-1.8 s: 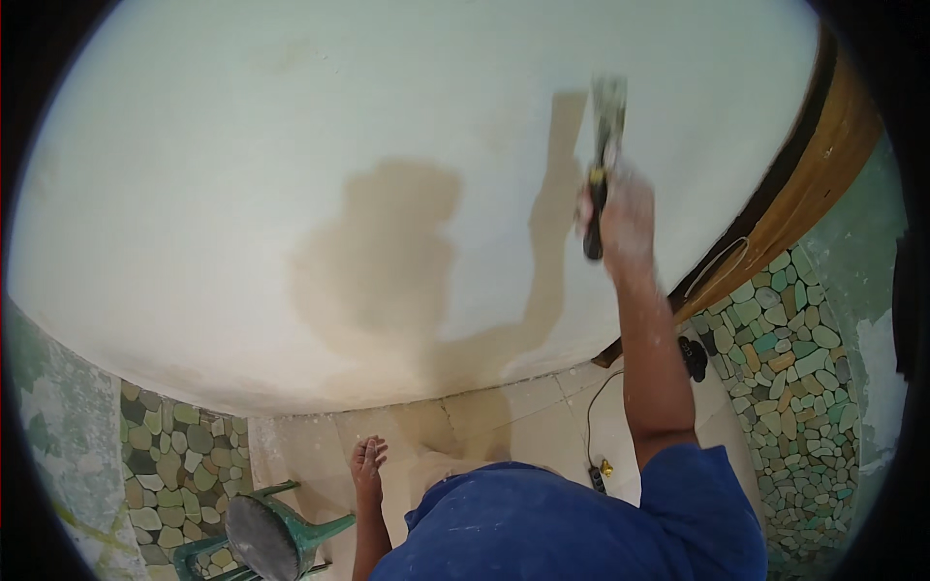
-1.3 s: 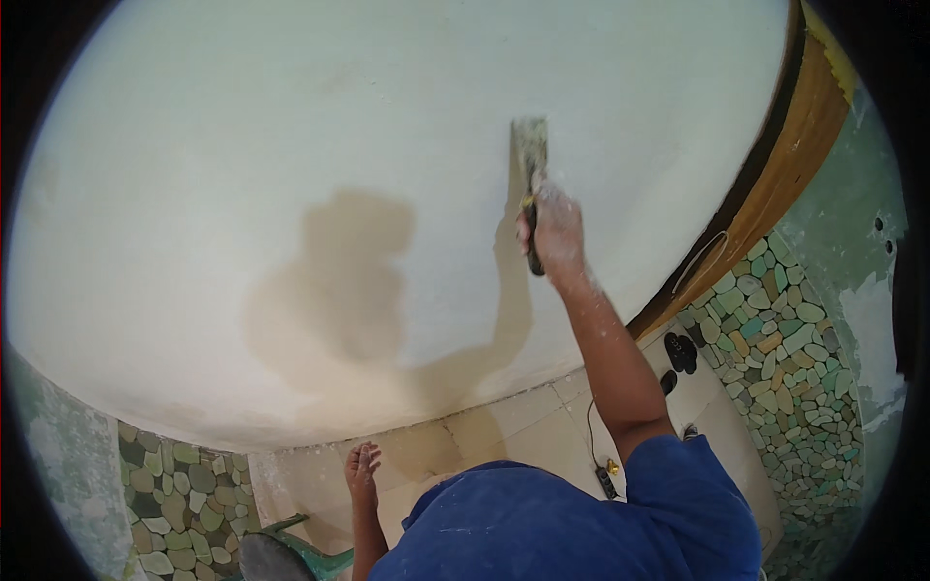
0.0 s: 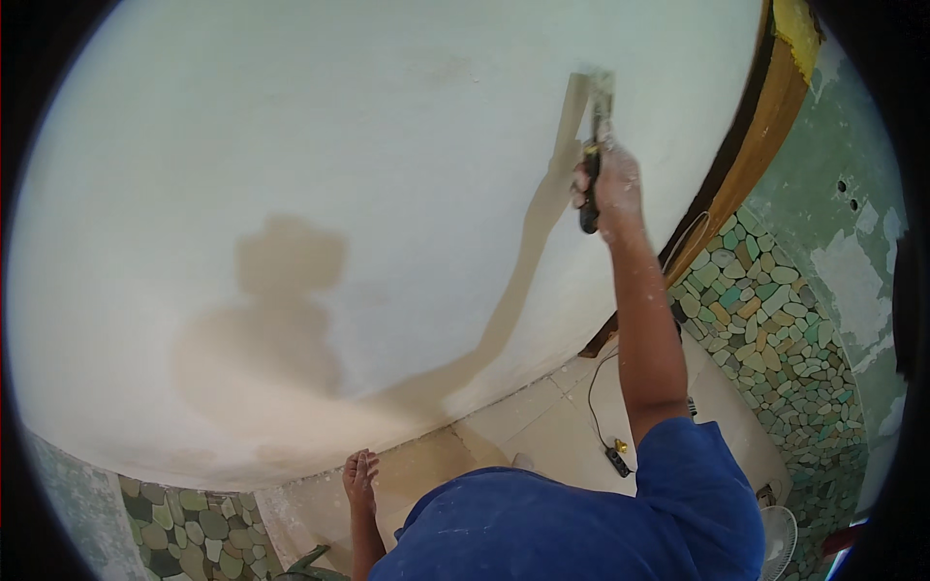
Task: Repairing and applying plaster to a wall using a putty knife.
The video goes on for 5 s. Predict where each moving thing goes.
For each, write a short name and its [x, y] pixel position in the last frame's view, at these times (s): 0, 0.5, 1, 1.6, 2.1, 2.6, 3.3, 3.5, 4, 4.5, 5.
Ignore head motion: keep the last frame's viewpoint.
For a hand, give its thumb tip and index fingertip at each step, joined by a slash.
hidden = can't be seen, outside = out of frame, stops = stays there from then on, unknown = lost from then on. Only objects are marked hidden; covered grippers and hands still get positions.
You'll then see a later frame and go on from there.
putty knife with black and yellow handle: [594, 145] [509, 216] [547, 195] [583, 74] [518, 196] [434, 260] [466, 396] [521, 441] [565, 490] [551, 498] [522, 474]
left hand: [362, 456]/[367, 452] [358, 459]/[363, 456] [350, 466]/[356, 462] [349, 462]/[355, 459] [343, 470]/[349, 465] [344, 475]/[350, 473] [353, 483]/[358, 480] [354, 488]/[359, 484] [402, 506]/[406, 502] [399, 501]/[404, 495] [327, 493]/[334, 490]
right hand: [603, 127]/[586, 157] [512, 204]/[507, 238] [555, 175]/[543, 209] [589, 57]/[574, 96] [523, 173]/[517, 215] [434, 245]/[431, 274] [466, 394]/[464, 403] [520, 436]/[516, 439] [559, 485]/[560, 494] [552, 489]/[548, 498] [527, 468]/[520, 473]

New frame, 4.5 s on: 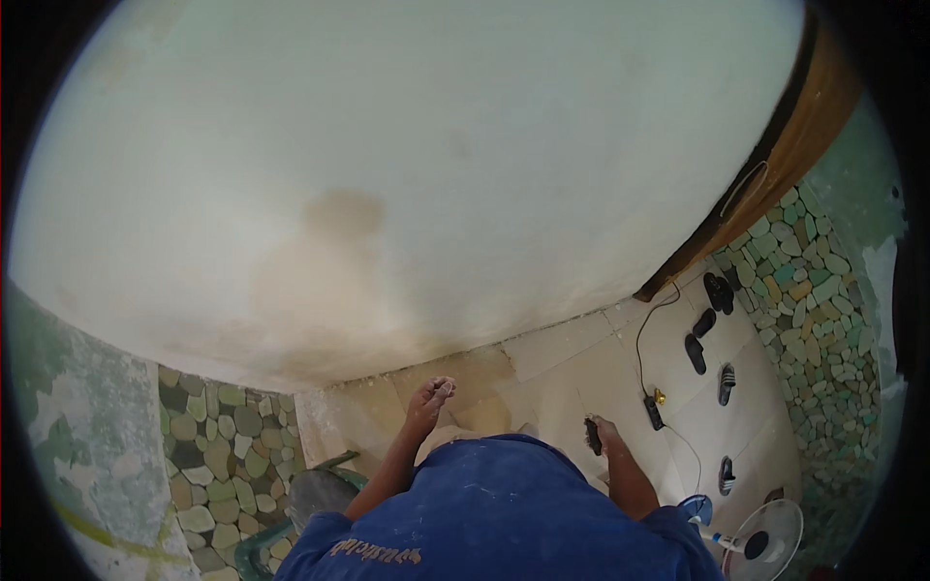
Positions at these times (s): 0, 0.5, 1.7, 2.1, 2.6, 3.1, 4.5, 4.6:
putty knife with black and yellow handle: [589, 423] [565, 391] [543, 244] [524, 247] [524, 249] [517, 250] [499, 251] [495, 263]
left hand: [445, 386]/[450, 383] [374, 375]/[381, 374] [371, 373]/[377, 373] [382, 383]/[387, 381] [383, 390]/[389, 388] [383, 395]/[389, 392] [348, 394]/[355, 392] [349, 394]/[356, 392]
right hand: [591, 413]/[585, 423] [571, 384]/[563, 390] [542, 245]/[540, 258] [522, 247]/[523, 259] [520, 252]/[519, 257] [513, 250]/[513, 259] [497, 242]/[492, 256] [493, 253]/[489, 267]

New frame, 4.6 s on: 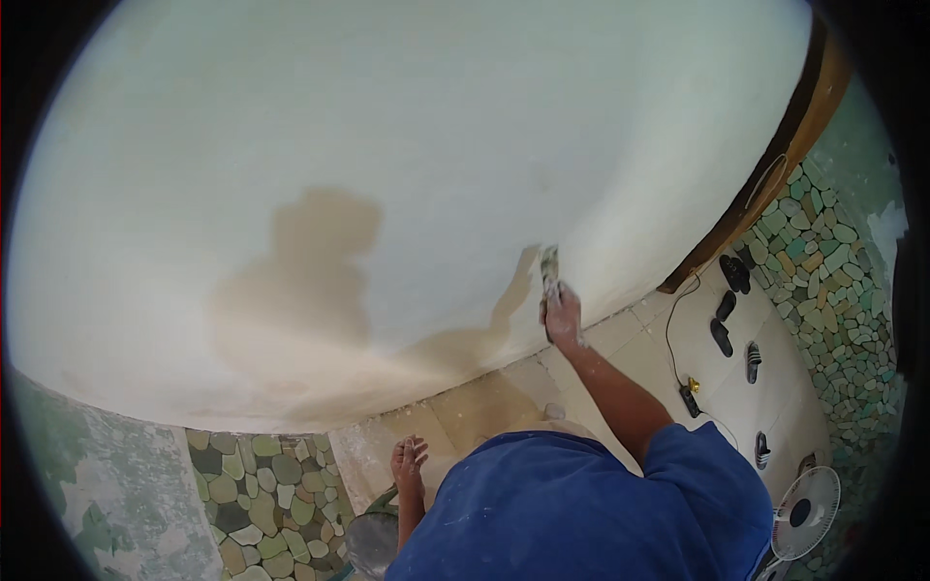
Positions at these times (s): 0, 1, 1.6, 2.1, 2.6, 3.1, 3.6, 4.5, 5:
putty knife with black and yellow handle: [551, 289] [539, 222] [538, 256] [517, 206] [531, 286] [536, 290] [531, 282] [524, 298] [522, 304]
left hand: [408, 442]/[413, 438] [375, 450]/[382, 445] [375, 455]/[382, 450] [367, 458]/[373, 453] [370, 458]/[377, 453] stops
right hand: [548, 279]/[544, 294] [540, 214]/[531, 240] [541, 246]/[533, 265] [523, 197]/[512, 217] [534, 271]/[531, 291] [543, 261]/[535, 284] [539, 257]/[530, 279] [524, 272]/[517, 292] [528, 274]/[520, 296]

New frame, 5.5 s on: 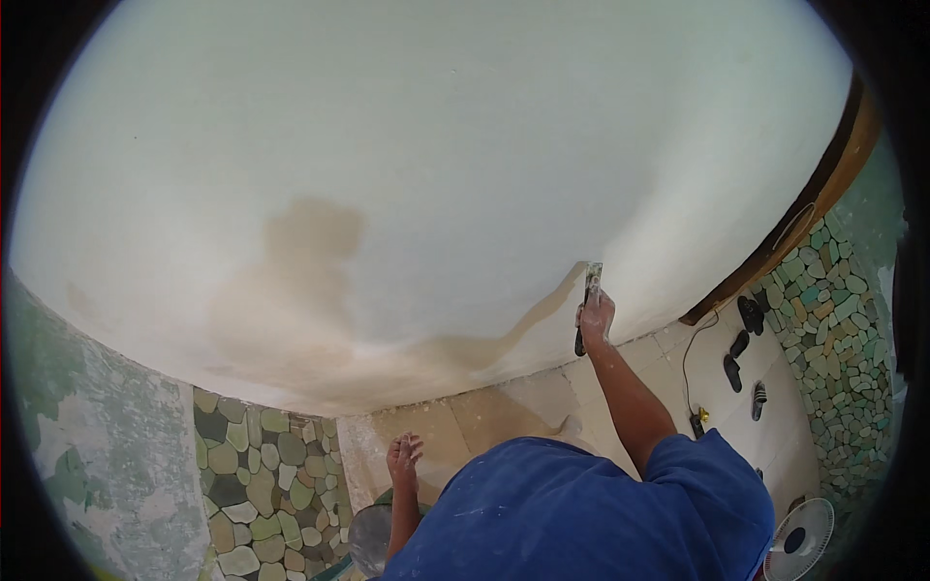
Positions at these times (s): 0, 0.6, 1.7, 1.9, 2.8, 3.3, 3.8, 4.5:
putty knife with black and yellow handle: [587, 304] [597, 282] [599, 256] [595, 313] [534, 378] [511, 331] [504, 309] [510, 274]
right hand: [596, 277]/[583, 295] [603, 262]/[592, 282] [609, 238]/[596, 255] [608, 290]/[591, 304] [535, 368]/[528, 380] [508, 329]/[511, 334] [502, 306]/[508, 311] [505, 274]/[507, 289]

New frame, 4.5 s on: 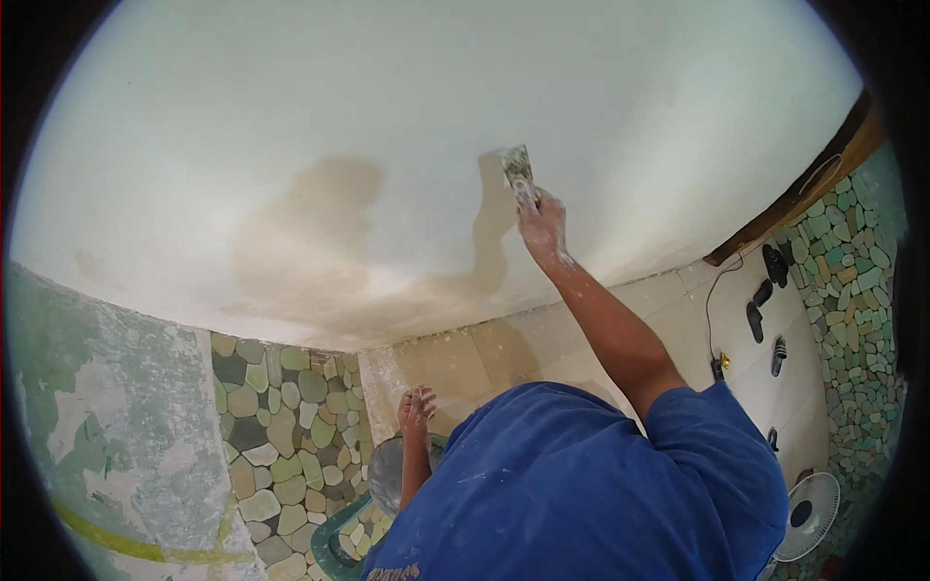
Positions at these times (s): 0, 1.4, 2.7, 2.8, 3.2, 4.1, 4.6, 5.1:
putty knife with black and yellow handle: [525, 189] [598, 395] [509, 309] [500, 301] [487, 285] [492, 276] [490, 263] [488, 261]
left hand: [415, 391]/[422, 387] [301, 287]/[313, 285] [130, 134]/[109, 118] [132, 135]/[109, 118] [129, 140]/[103, 123] stops
right hand: [519, 188]/[522, 205] [608, 394]/[594, 387] [507, 306]/[512, 315] [497, 296]/[504, 301] [479, 279]/[490, 280] [486, 271]/[495, 276] [486, 260]/[494, 265] [484, 255]/[491, 259]

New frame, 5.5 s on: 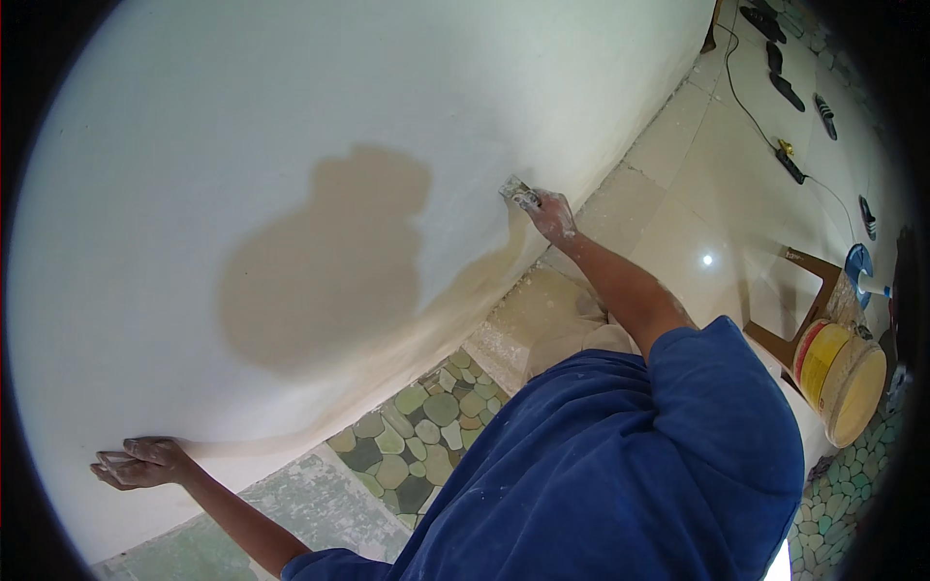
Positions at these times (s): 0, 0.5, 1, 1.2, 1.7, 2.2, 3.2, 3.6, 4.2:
putty knife with black and yellow handle: [529, 200] [525, 200] [526, 198] [537, 205] [518, 201] [511, 199] [525, 169] [525, 173] [329, 148]
right hand: [520, 200]/[528, 198] [515, 198]/[525, 197] [519, 199]/[528, 196] [526, 205]/[537, 202] [509, 198]/[515, 198] [499, 202]/[515, 199] [505, 159]/[527, 169] [509, 174]/[524, 180] [318, 156]/[367, 165]

